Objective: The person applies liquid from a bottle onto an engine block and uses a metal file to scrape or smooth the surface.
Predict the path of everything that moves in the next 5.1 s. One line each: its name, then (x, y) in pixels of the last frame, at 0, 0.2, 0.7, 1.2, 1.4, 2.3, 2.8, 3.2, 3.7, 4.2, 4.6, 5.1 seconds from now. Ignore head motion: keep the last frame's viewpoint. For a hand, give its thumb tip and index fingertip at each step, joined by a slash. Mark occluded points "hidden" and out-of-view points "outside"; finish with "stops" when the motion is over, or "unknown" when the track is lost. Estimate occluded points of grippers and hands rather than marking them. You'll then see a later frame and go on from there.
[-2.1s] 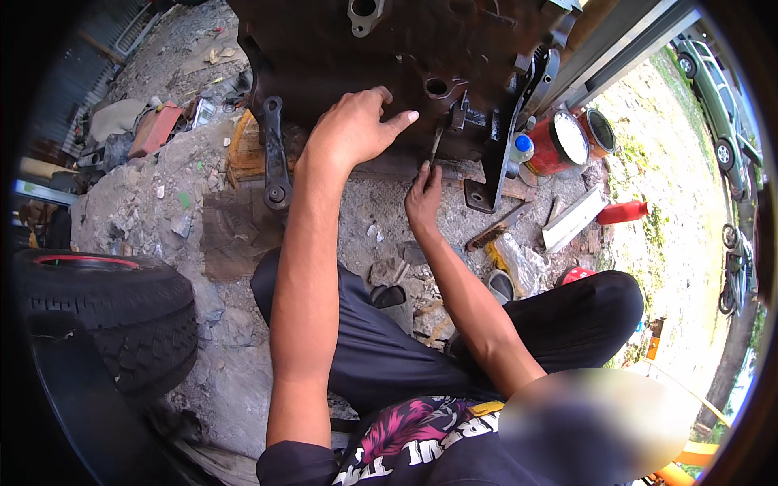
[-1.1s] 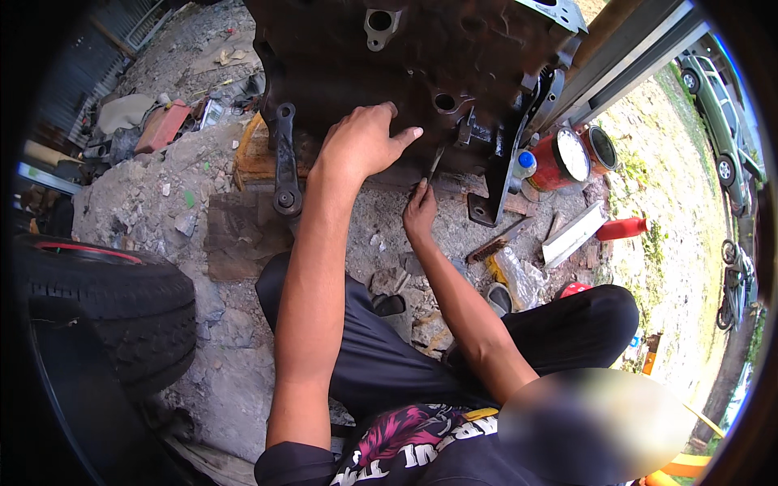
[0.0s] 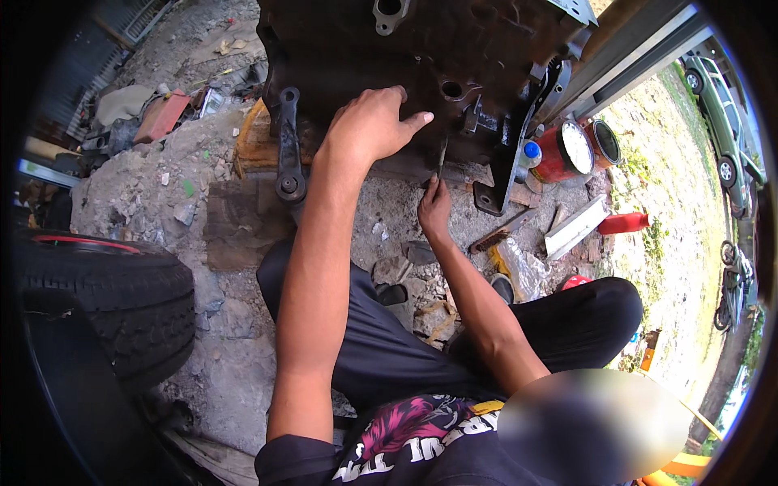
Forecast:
thin metal file: (441, 159) (442, 150) (440, 150) (438, 150) (440, 158) (474, 179) hidden hidden hidden hidden (472, 176) (463, 174)
left hand: (425, 118)/(393, 101) (427, 117)/(395, 99) (422, 119)/(391, 103) (424, 119)/(391, 102) (424, 119)/(392, 103) (449, 120)/(417, 101) (459, 123)/(427, 105) (464, 122)/(434, 104) (463, 123)/(432, 104) (462, 123)/(429, 104) (460, 121)/(428, 101) (446, 124)/(413, 106)
right hand: (432, 172)/(427, 182) (432, 173)/(426, 182) (428, 168)/(417, 181) (425, 168)/(414, 180) (427, 171)/(418, 183) (458, 195)/(460, 186) (458, 198)/(461, 184) (459, 197)/(459, 186) (455, 195)/(460, 182) (455, 198)/(459, 186) (458, 198)/(456, 193) (449, 185)/(441, 187)

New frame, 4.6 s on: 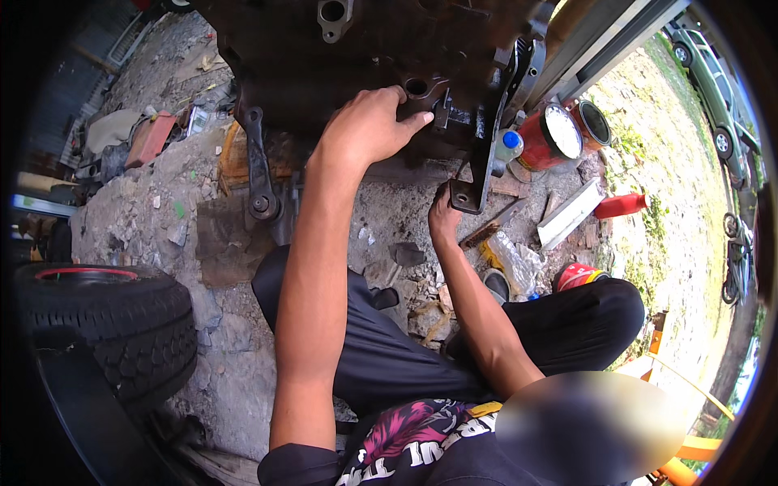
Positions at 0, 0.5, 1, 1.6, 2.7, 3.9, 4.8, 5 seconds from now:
left hand: (431, 119)/(398, 101) (416, 123)/(384, 107) (439, 137)/(411, 117) (438, 139)/(410, 116) (436, 135)/(408, 116) (437, 137)/(409, 117) (436, 133)/(411, 121) (454, 129)/(429, 110)
right hand: (447, 194)/(444, 190) (436, 182)/(429, 184) (438, 179)/(425, 184) (436, 182)/(428, 183) (439, 176)/(426, 185) (442, 179)/(434, 183) (451, 186)/(440, 196) (457, 184)/(443, 184)

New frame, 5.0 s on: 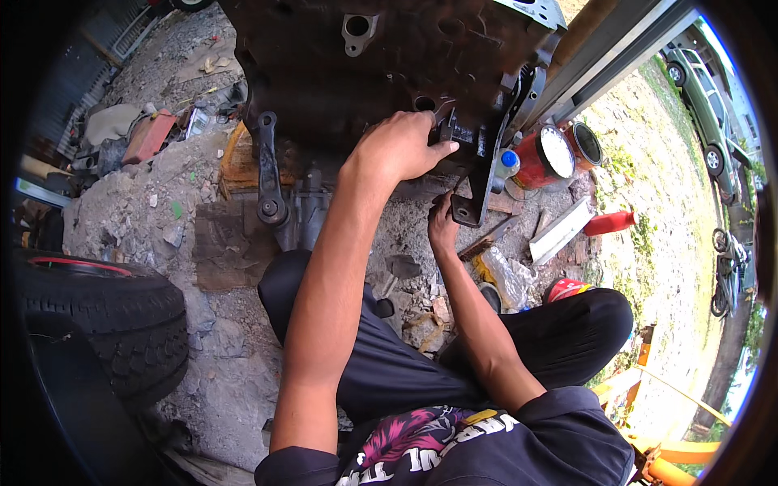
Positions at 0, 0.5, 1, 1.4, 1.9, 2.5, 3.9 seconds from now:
thin metal file: (459, 182) (428, 234) (521, 215) (506, 139) (517, 137) (533, 132) (498, 141)
left hand: (449, 147)/(425, 129) (436, 139)/(412, 127) (413, 143)/(385, 124) (419, 151)/(393, 129) (425, 159)/(401, 139) (429, 160)/(404, 137) (421, 172)/(398, 147)
right hand: (447, 200)/(433, 200) (446, 256)/(443, 239) (549, 199)/(540, 204) (494, 139)/(501, 138) (492, 133)/(500, 133) (504, 132)/(510, 135) (476, 142)/(478, 137)

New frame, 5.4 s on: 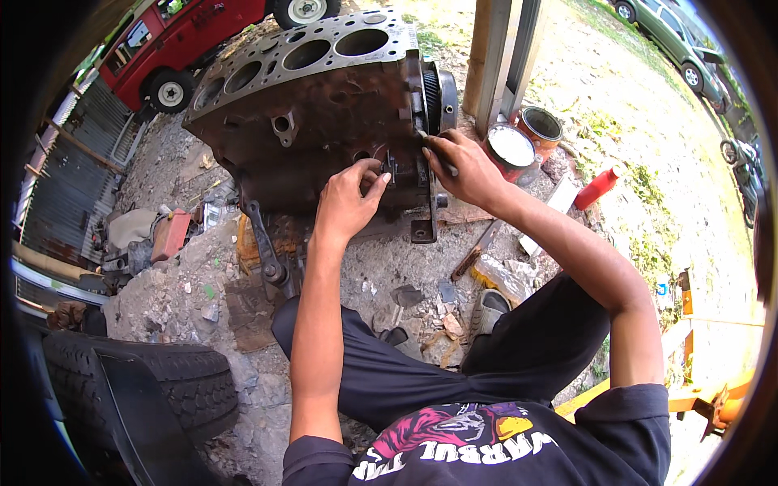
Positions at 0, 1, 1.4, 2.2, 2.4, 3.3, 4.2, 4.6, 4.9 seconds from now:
thin metal file: (435, 151) (418, 136) (425, 132) (418, 130) (418, 128) (417, 149) (466, 179) (462, 221) (470, 246)
left hand: (386, 177)/(376, 166) (386, 183)/(376, 172) (389, 185)/(378, 178) (394, 187)/(381, 179) (394, 189)/(380, 179) (392, 192)/(378, 182) (400, 202)/(387, 193) (408, 224)/(397, 211) (412, 217)/(400, 205)
right hand: (432, 158)/(431, 141) (428, 165)/(429, 150) (428, 141)/(434, 132) (427, 158)/(431, 146) (429, 151)/(427, 135) (425, 176)/(426, 156) (472, 155)/(478, 159) (483, 223)/(494, 219) (499, 278)/(506, 262)

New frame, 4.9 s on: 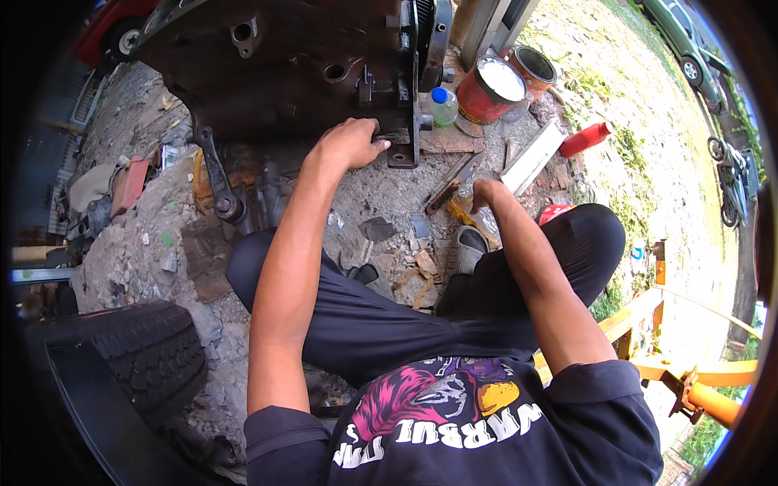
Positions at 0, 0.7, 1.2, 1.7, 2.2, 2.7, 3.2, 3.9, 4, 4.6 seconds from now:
clear plastic bottle of yellow liquid with blue cap: (479, 216) (493, 181) (459, 154) (399, 177) (345, 142) (364, 117) (368, 99) (310, 106) (349, 127) outside
left hand: (384, 143)/(370, 131) (388, 147)/(373, 132) (414, 110)/(422, 127) (426, 154)/(432, 148) (400, 107)/(408, 111) (403, 124)/(409, 102) (416, 168)/(419, 94) (375, 92)/(396, 90) (394, 91)/(411, 98) (382, 111)/(392, 105)
right hand: (473, 216)/(481, 200) (477, 201)/(483, 180) (444, 209)/(429, 198) (404, 233)/(405, 224) (424, 195)/(397, 176) (392, 185)/(398, 147) (405, 168)/(421, 128) (401, 196)/(431, 125) (420, 190)/(442, 127) (494, 51)/(502, 24)

